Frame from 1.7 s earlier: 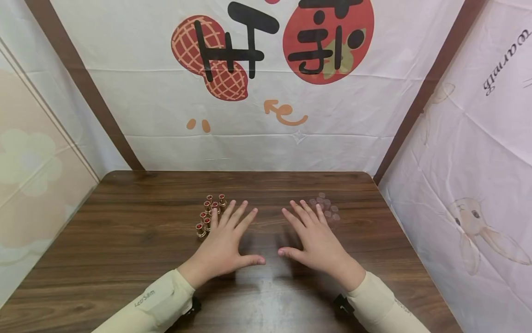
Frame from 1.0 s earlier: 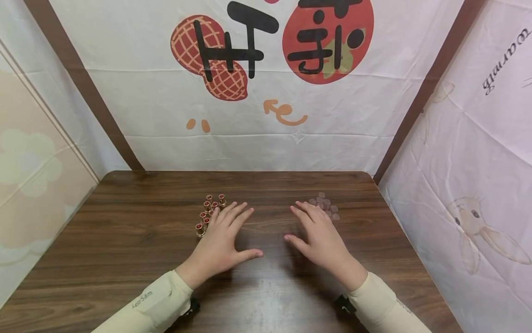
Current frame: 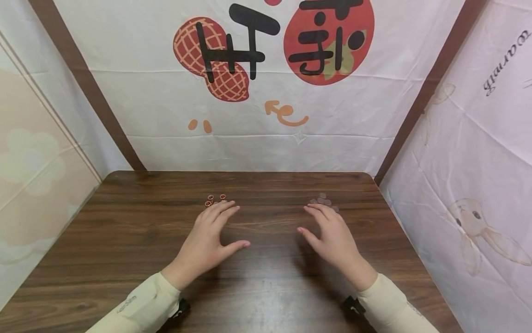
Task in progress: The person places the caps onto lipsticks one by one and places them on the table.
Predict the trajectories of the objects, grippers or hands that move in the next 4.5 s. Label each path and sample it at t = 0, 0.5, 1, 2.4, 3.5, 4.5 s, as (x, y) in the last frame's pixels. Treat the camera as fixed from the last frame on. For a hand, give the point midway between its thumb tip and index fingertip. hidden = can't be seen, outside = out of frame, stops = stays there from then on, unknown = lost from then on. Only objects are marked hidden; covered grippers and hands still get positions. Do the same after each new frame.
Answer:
left hand: (234, 225) (220, 223) (206, 220) (191, 223) (190, 229) (195, 234)
right hand: (290, 219) (297, 215) (304, 212) (324, 207) (324, 220) (324, 222)

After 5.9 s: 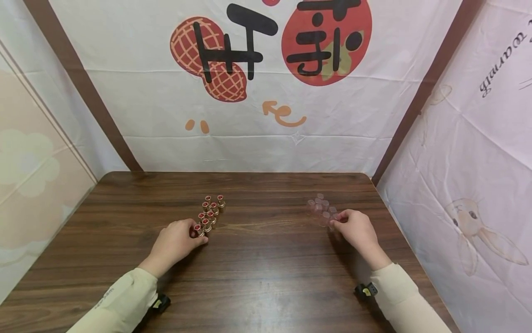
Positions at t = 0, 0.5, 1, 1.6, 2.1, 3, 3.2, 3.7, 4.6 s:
gold lipstick with red tip: (199, 231) (199, 231) (196, 233) (207, 229) (221, 225) (250, 220) (255, 222) (264, 224) (265, 225)
clear plastic lipstick cap: (336, 218) (337, 217) (337, 215) (331, 211) (320, 206) (286, 201) (281, 200) (269, 204) (267, 213)
left hand: (192, 237) (191, 237) (189, 238) (199, 235) (215, 232) (241, 228) (246, 229) (255, 230) (256, 230)
right hand: (324, 221) (325, 220) (324, 218) (319, 213) (307, 209) (277, 200) (272, 200) (261, 207) (257, 213)

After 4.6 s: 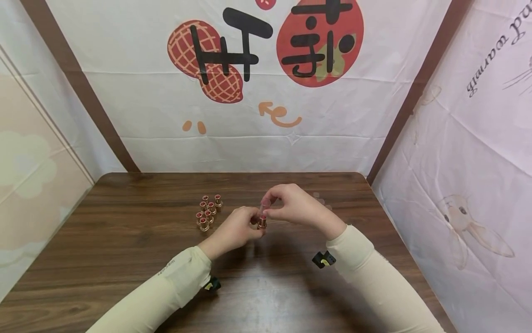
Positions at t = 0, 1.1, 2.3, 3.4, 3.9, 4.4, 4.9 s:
gold lipstick with red tip: (262, 223) (262, 222) (265, 220) (275, 210) (281, 203) (284, 201) (288, 198)
clear plastic lipstick cap: (263, 211) (264, 214) (267, 212) (276, 204) (282, 197) (284, 194) (288, 192)
left hand: (253, 228) (253, 226) (258, 225) (266, 214) (271, 208) (274, 204) (279, 200)
right hand: (254, 211) (252, 217) (257, 217) (274, 202) (289, 202) (295, 203) (294, 203)

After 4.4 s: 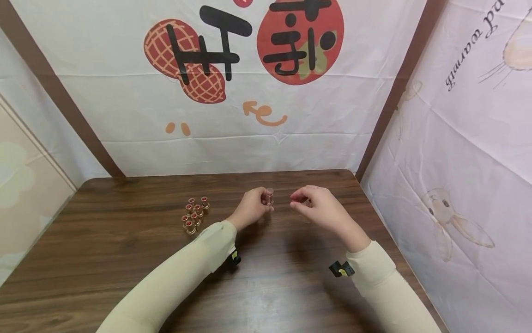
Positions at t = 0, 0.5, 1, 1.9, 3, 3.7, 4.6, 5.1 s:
left hand: (261, 204) (267, 200) (270, 201) (267, 201) (226, 210) (179, 213) (174, 230) (174, 232)
right hand: (280, 203) (279, 203) (278, 203) (276, 204) (287, 205) (302, 201) (302, 206) (302, 209)

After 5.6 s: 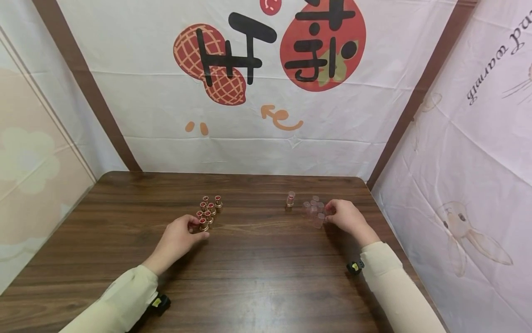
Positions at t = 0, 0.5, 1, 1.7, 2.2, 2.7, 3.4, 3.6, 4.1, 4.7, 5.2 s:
gold lipstick with red tip: (204, 225) (204, 224) (205, 225) (219, 226) (244, 222) (260, 222) (266, 225) stops
clear plastic lipstick cap: (328, 212) (330, 211) (334, 203) (317, 202) (296, 198) (285, 202) (270, 213) stops
left hand: (194, 229) (196, 229) (196, 230) (210, 230) (234, 227) (251, 228) (256, 230) (256, 229) (257, 228) stops
right hand: (315, 214) (319, 212) (323, 204) (306, 202) (287, 199) (273, 202) (260, 213) (258, 215) stops

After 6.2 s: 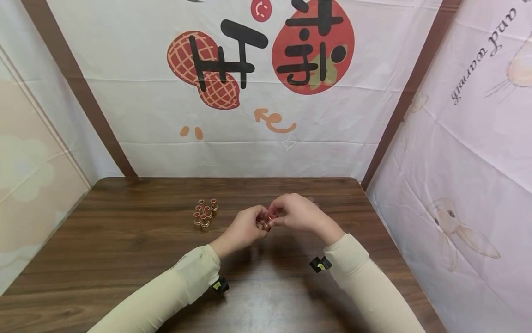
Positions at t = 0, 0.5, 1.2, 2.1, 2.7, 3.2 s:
gold lipstick with red tip: (265, 225) (266, 223) (267, 210) (269, 201) stops
clear plastic lipstick cap: (271, 217) (271, 217) (269, 203) (271, 195) stops
left hand: (258, 226) (258, 228) (258, 216) (260, 207) (255, 210) (254, 207)
right hand: (259, 221) (259, 220) (266, 202) (282, 200) (282, 203) (279, 205)

